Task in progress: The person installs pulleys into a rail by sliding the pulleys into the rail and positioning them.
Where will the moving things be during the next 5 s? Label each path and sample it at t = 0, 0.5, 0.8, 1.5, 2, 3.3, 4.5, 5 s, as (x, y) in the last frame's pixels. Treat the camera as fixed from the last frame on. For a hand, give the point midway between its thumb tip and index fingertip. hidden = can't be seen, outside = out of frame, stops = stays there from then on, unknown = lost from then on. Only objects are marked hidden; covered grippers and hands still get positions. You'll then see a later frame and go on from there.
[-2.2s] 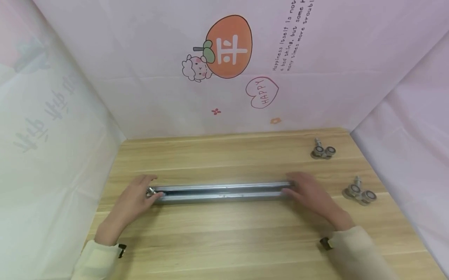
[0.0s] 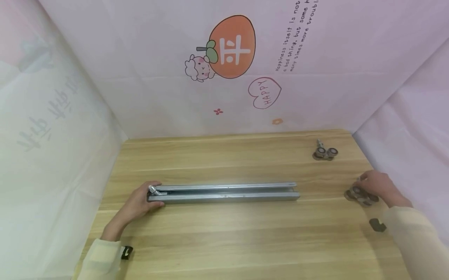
metal four-wheel pulley with bolt: (361, 194) (361, 195) (360, 195) (350, 184) (348, 182) (332, 185) (307, 191) (303, 191)
right hand: (364, 183) (365, 180) (363, 179) (362, 174) (356, 176) (345, 182) (317, 189) (312, 189)

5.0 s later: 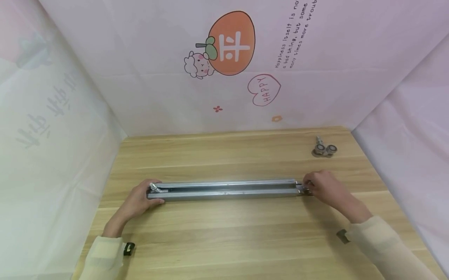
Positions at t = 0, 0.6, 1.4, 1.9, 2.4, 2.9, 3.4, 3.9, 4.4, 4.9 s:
metal four-wheel pulley with bolt: (302, 188) (298, 187) (292, 186) (289, 187) (283, 187) (278, 187) (270, 187) (262, 187) (254, 188) (245, 188)
right hand: (311, 186) (304, 187) (297, 185) (293, 185) (288, 186) (284, 187) (277, 188) (269, 188) (261, 187) (252, 187)

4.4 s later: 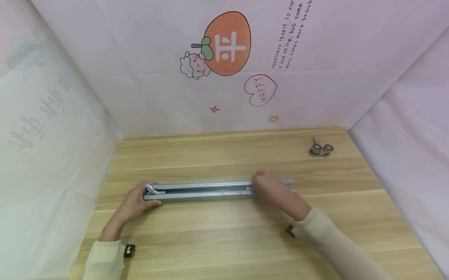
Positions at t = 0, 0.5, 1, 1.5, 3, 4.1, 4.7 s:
metal four-wheel pulley with bolt: (251, 188) (242, 189) (233, 189) (224, 189) (216, 190) (220, 188) (220, 188)
right hand: (258, 187) (249, 187) (241, 187) (232, 187) (222, 190) (307, 133) (324, 135)

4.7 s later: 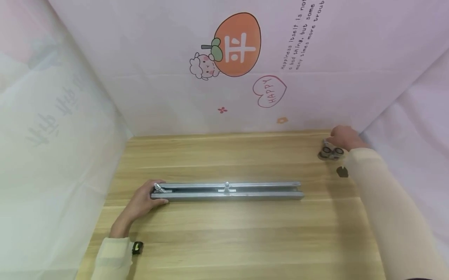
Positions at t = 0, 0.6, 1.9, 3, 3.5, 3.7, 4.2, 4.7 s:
metal four-wheel pulley with bolt: (330, 152) (327, 152) (329, 154) (324, 164) (323, 164) (323, 164) (323, 166) (322, 172)
right hand: (334, 138) (330, 144) (332, 144) (335, 158) (334, 160) (333, 160) (334, 163) (333, 170)

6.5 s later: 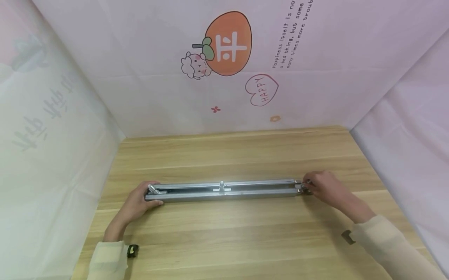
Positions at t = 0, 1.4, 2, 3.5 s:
metal four-wheel pulley with bolt: (302, 187) (294, 187) (290, 187) hidden
right hand: (309, 185) (298, 185) (294, 186) unknown

